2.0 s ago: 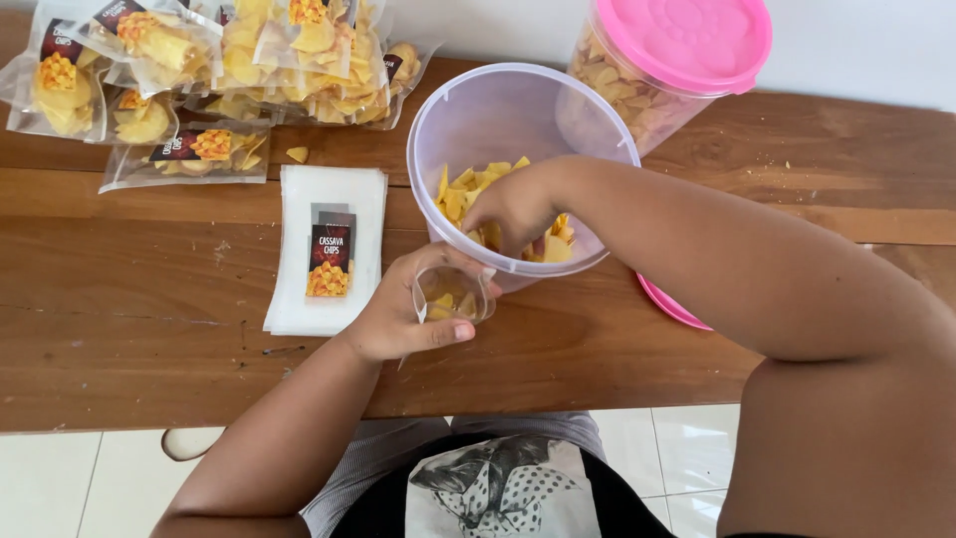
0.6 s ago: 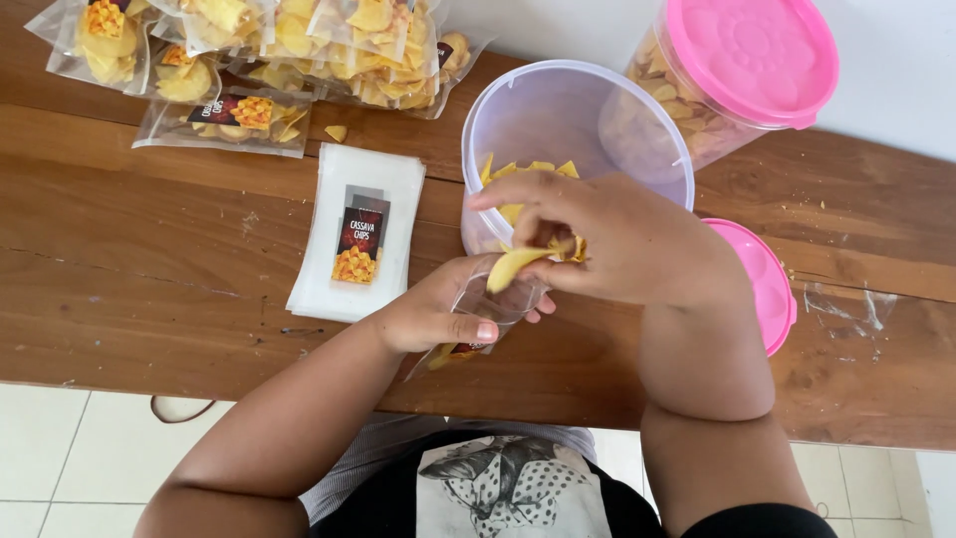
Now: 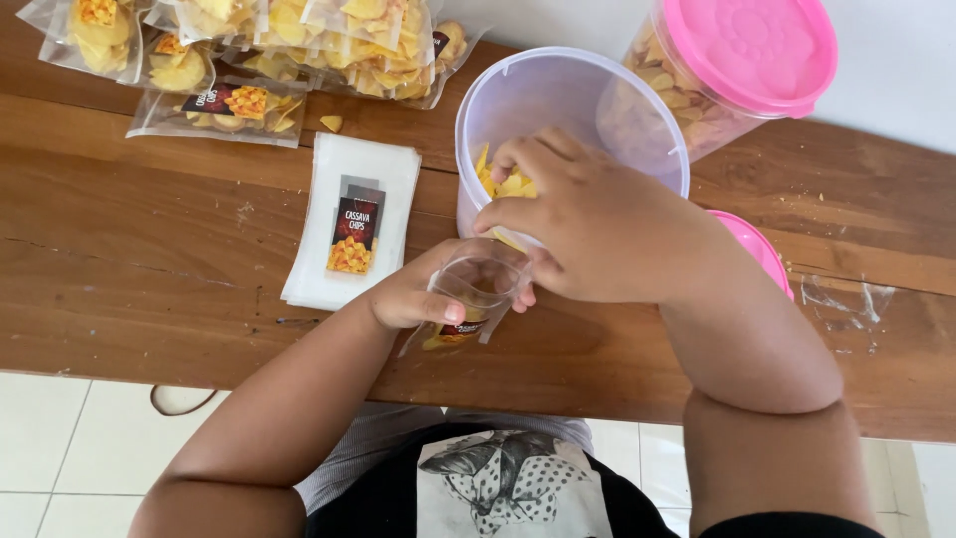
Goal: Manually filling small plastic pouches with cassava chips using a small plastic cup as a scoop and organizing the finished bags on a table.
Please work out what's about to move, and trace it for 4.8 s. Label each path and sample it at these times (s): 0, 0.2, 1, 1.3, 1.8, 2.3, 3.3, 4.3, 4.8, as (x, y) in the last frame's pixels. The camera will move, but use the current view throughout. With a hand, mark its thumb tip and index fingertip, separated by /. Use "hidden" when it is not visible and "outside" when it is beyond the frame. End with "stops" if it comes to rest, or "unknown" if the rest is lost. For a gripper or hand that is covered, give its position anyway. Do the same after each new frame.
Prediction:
clear cassava chips pouch: (466, 302) (466, 306) (458, 288) (455, 269) (454, 270) (453, 272) (472, 316) (491, 256) (480, 249)
handful of yellow cassava chips: (511, 239) hidden hidden hidden hidden hidden (588, 267) hidden hidden
left hand: (462, 315)/(525, 272) (453, 315)/(520, 266) (450, 280)/(515, 224) (423, 249)/(511, 213) (432, 209)/(508, 207) (426, 205)/(507, 219) (461, 319)/(542, 289) (494, 330)/(534, 229) (476, 309)/(525, 227)
right hand: (539, 252)/(483, 229) (523, 260)/(494, 241) (542, 269)/(539, 276) (520, 279)/(503, 246) (517, 258)/(497, 239) (530, 240)/(503, 237) (590, 294)/(603, 255) (577, 245)/(561, 204) (553, 165)/(544, 165)

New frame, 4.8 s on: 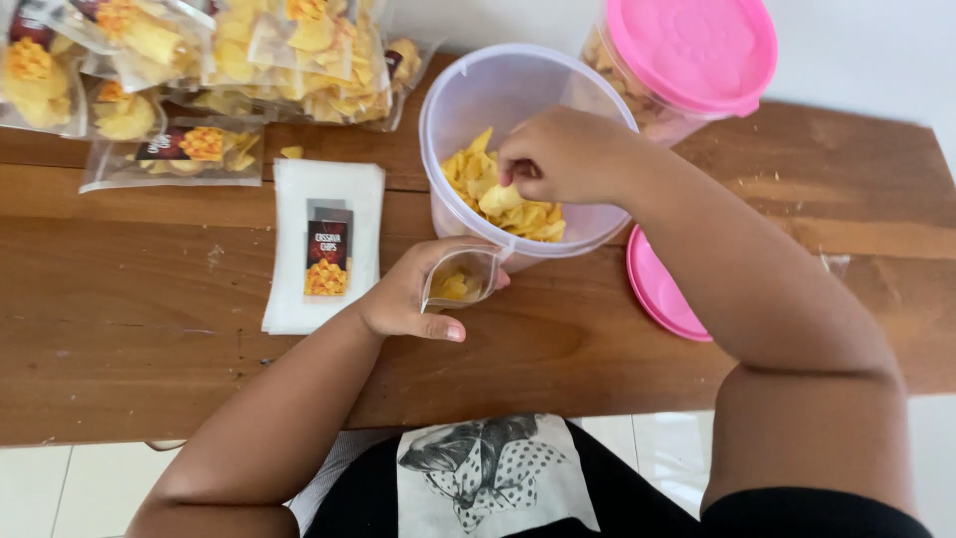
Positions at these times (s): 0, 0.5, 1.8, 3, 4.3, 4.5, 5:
clear cassava chips pouch: (459, 281) (440, 287) (444, 305) (449, 293) (426, 306) (424, 305) (428, 277)
handful of yellow cassava chips: (502, 197) (453, 283) hidden hidden hidden hidden hidden
left hand: (461, 341)/(501, 254) (439, 317)/(481, 264) (438, 305)/(496, 264) (449, 328)/(503, 260) (444, 311)/(469, 287) (400, 302)/(484, 272) (424, 297)/(465, 233)
right hand: (522, 185)/(513, 186) (476, 230)/(458, 244) (526, 191)/(516, 174) (509, 251)/(479, 222) (442, 280)/(429, 273) (455, 284)/(449, 267) (509, 266)/(493, 246)

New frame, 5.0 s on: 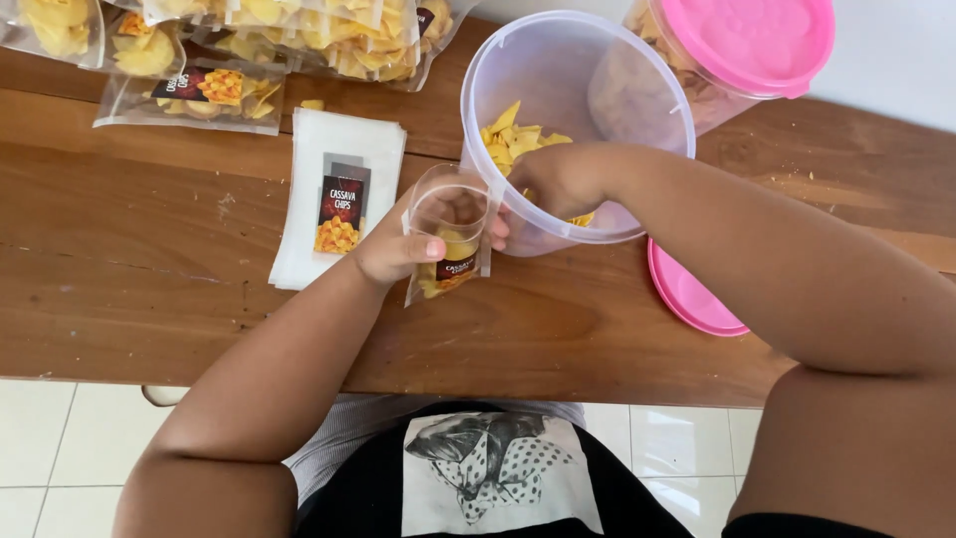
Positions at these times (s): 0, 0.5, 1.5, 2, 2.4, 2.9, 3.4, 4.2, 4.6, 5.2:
clear cassava chips pouch: (450, 239) (446, 260) (466, 264) (452, 315) (307, 248) (178, 9) outside hidden hidden hidden
clear cassava chips pouch: (339, 211) (339, 211) (339, 211) (339, 211) (339, 211) (339, 211) (339, 211) (336, 211) (317, 205) (463, 292)
left hand: (444, 259)/(491, 196) (432, 262)/(505, 222) (463, 238)/(466, 237) (452, 250)/(454, 246) (289, 312)/(290, 259) (201, 101)/(149, 42) outside (307, 210)/(289, 207) (266, 194)/(260, 189) (468, 303)/(457, 316)
right hand: (530, 240)/(515, 220) (478, 180)/(489, 132) (473, 232)/(483, 241) (459, 244)/(513, 253) (339, 280)/(377, 232) (229, 55)/(248, 49) outside (349, 274)/(349, 236) (365, 247)/(393, 224) (449, 331)/(457, 285)

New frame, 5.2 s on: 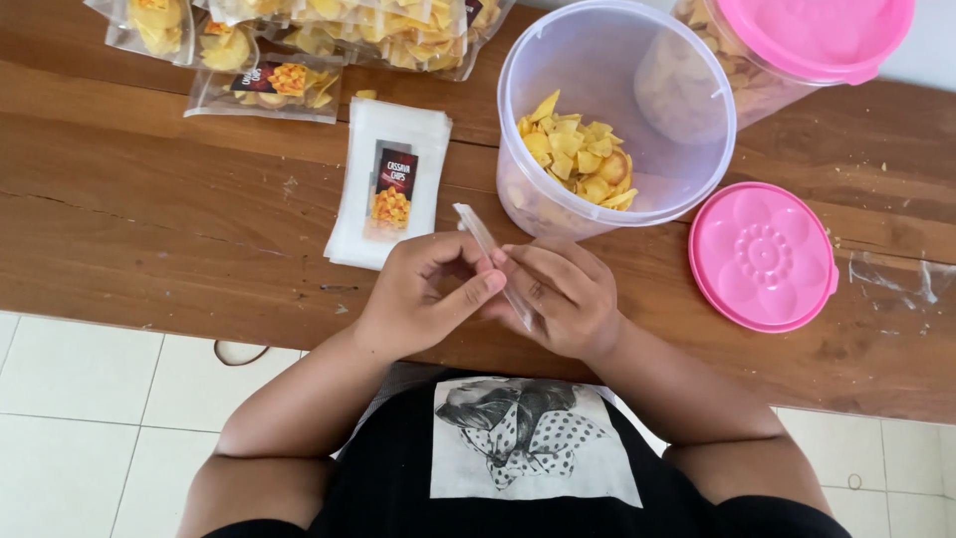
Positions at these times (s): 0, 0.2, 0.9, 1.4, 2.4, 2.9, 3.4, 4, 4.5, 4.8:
clear cassava chips pouch: (494, 266) (481, 235) (474, 234) (473, 232) (509, 231) (511, 250) (495, 286) (470, 263) (543, 266) (553, 322)
left hand: (499, 277)/(489, 289) (514, 279)/(498, 284) (508, 294)/(496, 296) (506, 286)/(489, 293) (515, 312)/(492, 311) (496, 287)/(480, 296) (562, 296)/(586, 245) (548, 274)/(552, 217) (541, 310)/(496, 206) (551, 375)/(634, 317)
right hand: (481, 303)/(489, 260) (503, 288)/(503, 250) (499, 310)/(497, 256) (501, 287)/(493, 255) (513, 328)/(528, 323) (543, 282)/(552, 290) (572, 300)/(593, 316) (526, 295)/(526, 290) (583, 304)/(580, 304) (580, 350)/(535, 323)

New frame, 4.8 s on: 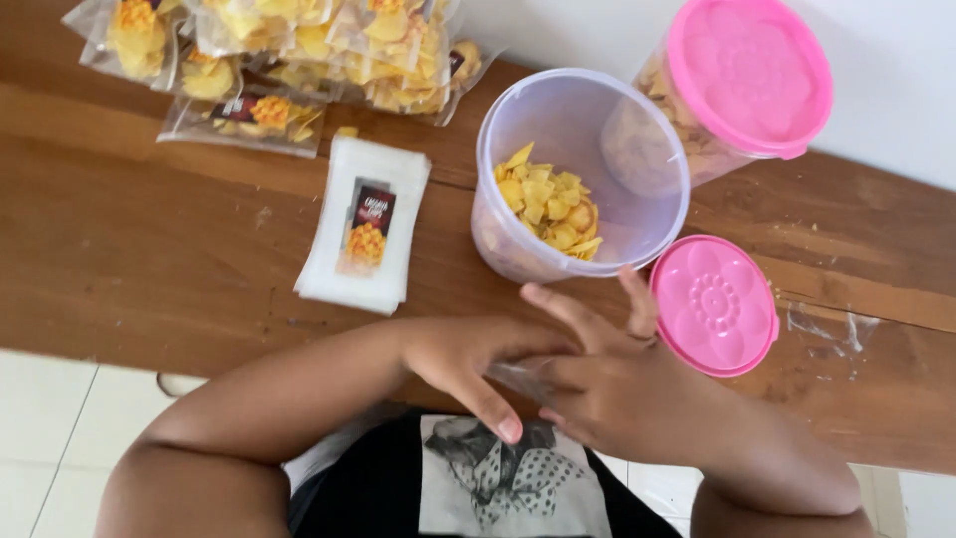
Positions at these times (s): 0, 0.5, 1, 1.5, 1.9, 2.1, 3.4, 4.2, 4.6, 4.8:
clear cassava chips pouch: (520, 380) (532, 330) (524, 313) (517, 305) (502, 302) (498, 304) (474, 333) (482, 295) (493, 290) (497, 295)
handful of yellow cassava chips: hidden hidden hidden hidden (569, 171) (578, 163) (516, 268) (470, 320) hidden hidden
left hand: (517, 435)/(596, 376) (527, 379)/(574, 320) (521, 379)/(560, 291) (508, 364)/(556, 288) (492, 336)/(559, 284) (488, 314)/(554, 284) (471, 314)/(547, 303) (450, 314)/(537, 286) (462, 325)/(546, 280) (468, 332)/(549, 290)
right hand: (545, 404)/(502, 377) (587, 326)/(564, 313) (524, 265)/(490, 209) (529, 247)/(510, 235) (554, 205)/(544, 171) (557, 194)/(552, 167) (513, 307)/(510, 266) (534, 181)/(539, 163) (571, 277)/(537, 234) (566, 278)/(533, 238)

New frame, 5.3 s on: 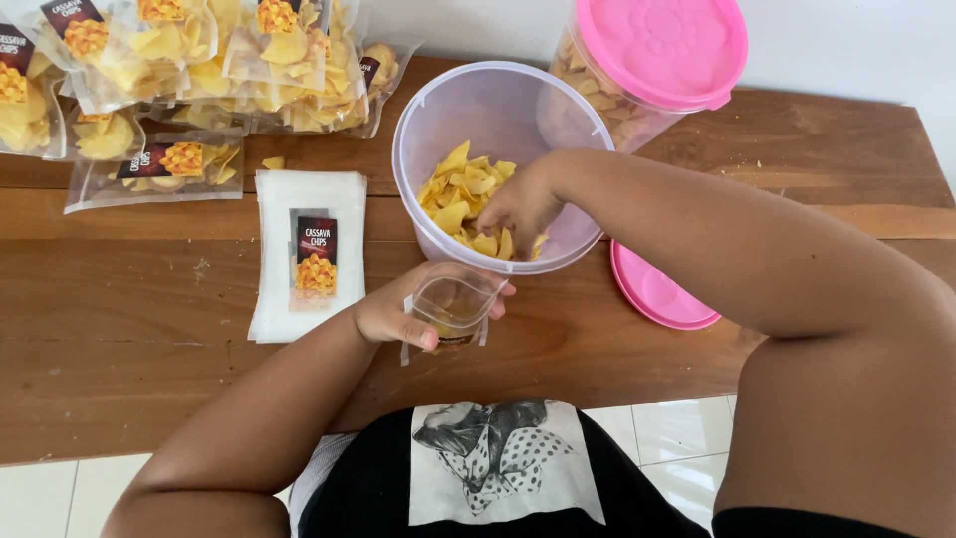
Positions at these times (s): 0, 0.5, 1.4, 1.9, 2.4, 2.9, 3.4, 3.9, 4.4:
clear cassava chips pouch: (451, 309) (445, 305) (437, 307) (430, 320) (449, 301) (445, 304) (434, 314) (436, 316) (437, 328)
handful of yellow cassava chips: hidden (495, 224) (510, 171) (435, 306) (455, 312) hidden hidden hidden hidden
handful of yellow cassava chips: hidden hidden hidden hidden hidden hidden hidden (502, 161) (512, 208)
left hand: (430, 351)/(504, 289) (425, 337)/(497, 275) (423, 327)/(495, 279) (444, 340)/(490, 290) (445, 352)/(500, 272) (440, 346)/(498, 268) (420, 334)/(498, 283) (416, 342)/(496, 286) (413, 331)/(490, 288)
right hand: (522, 260)/(490, 238) (505, 243)/(501, 228) (491, 205)/(478, 182) (445, 308)/(418, 296) (488, 245)/(482, 226) (498, 232)/(473, 221) (518, 218)/(468, 140) (518, 189)/(513, 172) (514, 207)/(505, 203)

